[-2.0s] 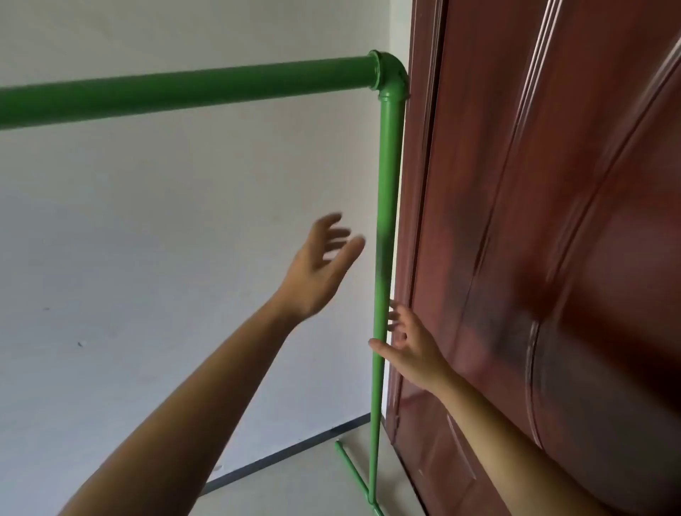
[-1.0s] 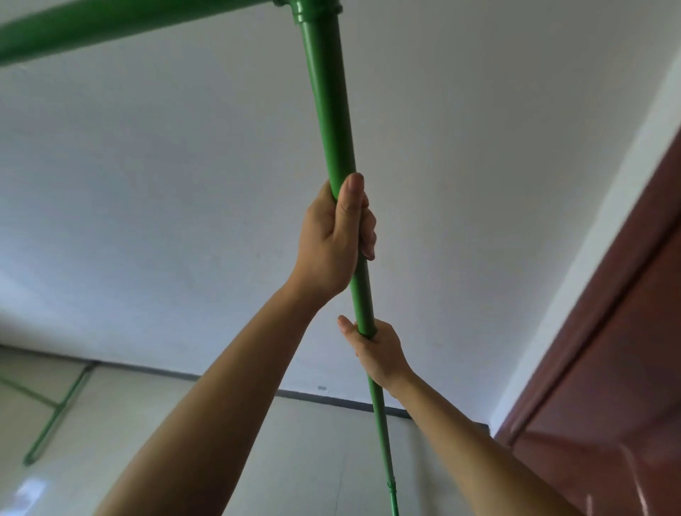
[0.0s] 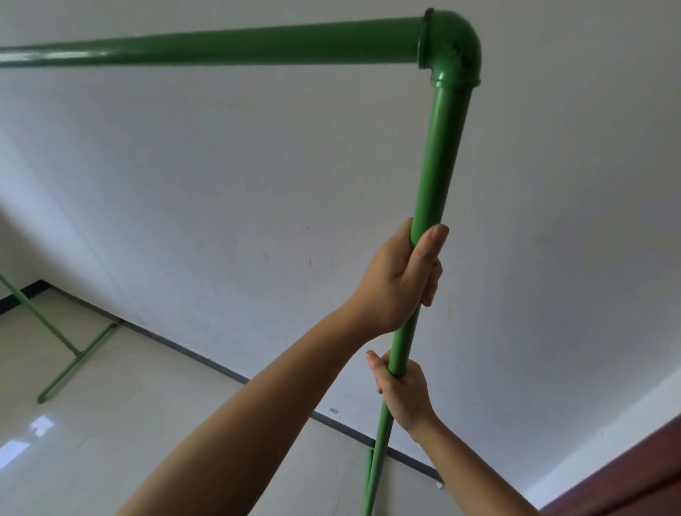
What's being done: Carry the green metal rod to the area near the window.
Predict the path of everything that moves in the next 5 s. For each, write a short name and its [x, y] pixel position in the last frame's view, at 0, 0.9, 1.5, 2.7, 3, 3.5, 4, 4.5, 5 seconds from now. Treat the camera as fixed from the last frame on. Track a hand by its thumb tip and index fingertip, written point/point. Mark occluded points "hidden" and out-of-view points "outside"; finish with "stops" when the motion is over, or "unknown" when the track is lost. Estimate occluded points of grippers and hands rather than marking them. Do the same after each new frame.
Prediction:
green metal pipe clothes rack: [404, 335] [321, 367] [348, 351] [246, 268] [247, 258] [265, 238] [145, 243] [50, 231] outside
left hand: [442, 226]/[433, 257] [293, 242]/[299, 290] [350, 245]/[344, 276] [139, 0]/[202, 92] [125, 6]/[190, 90] [179, 27]/[231, 93] outside/[66, 89] outside outside
right hand: [368, 352]/[389, 385] [276, 402]/[289, 424] [310, 389]/[336, 407] [233, 346]/[260, 358] [225, 353]/[244, 363] [239, 333]/[259, 346] [151, 335]/[179, 347] [69, 325]/[94, 330] [7, 321]/[48, 322]

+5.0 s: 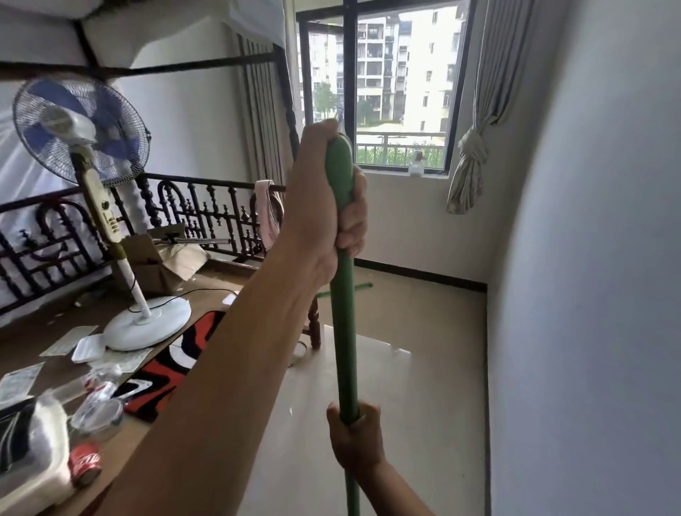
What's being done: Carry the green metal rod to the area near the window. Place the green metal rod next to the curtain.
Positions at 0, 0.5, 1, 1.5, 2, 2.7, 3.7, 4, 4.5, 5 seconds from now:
green metal pipe clothes rack: [346, 360] [363, 272] [399, 231] [404, 228] [453, 227] [454, 199] [426, 172] [443, 165] [472, 159] [467, 156]
left hand: [345, 128]/[365, 190] [364, 115]/[380, 154] [401, 112]/[416, 138] [408, 107]/[420, 139] [485, 98]/[472, 130] [459, 97]/[454, 116] [426, 105]/[429, 116] [443, 105]/[443, 114] [473, 103]/[469, 114] [472, 104]/[466, 112]
right hand: [327, 404]/[348, 432] [350, 322]/[365, 344] [380, 282]/[390, 289] [384, 275]/[391, 286] [435, 264]/[438, 278] [437, 235]/[441, 244] [414, 202]/[421, 208] [429, 195]/[438, 197] [460, 187]/[467, 189] [457, 179]/[459, 186]

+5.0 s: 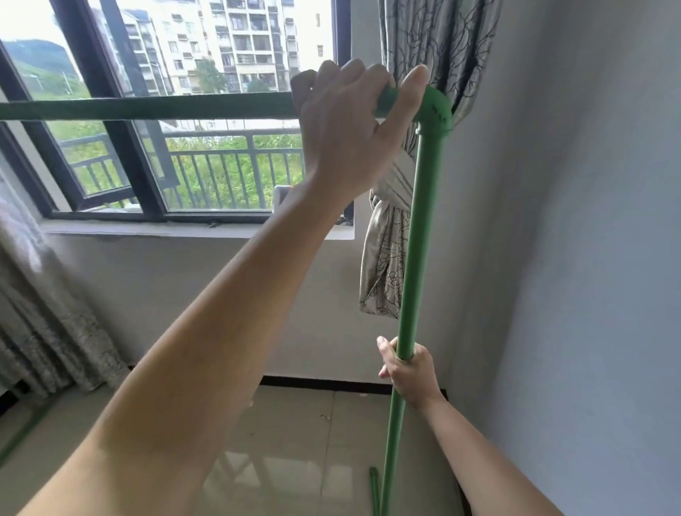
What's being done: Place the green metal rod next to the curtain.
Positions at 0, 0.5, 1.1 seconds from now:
green metal pipe clothes rack: [411, 300] [420, 241] [424, 200]
left hand: [409, 67]/[381, 114] [422, 70]/[400, 101] [395, 113]/[388, 83]
right hand: [382, 340]/[390, 368] [400, 294]/[405, 305] [406, 238]/[407, 250]

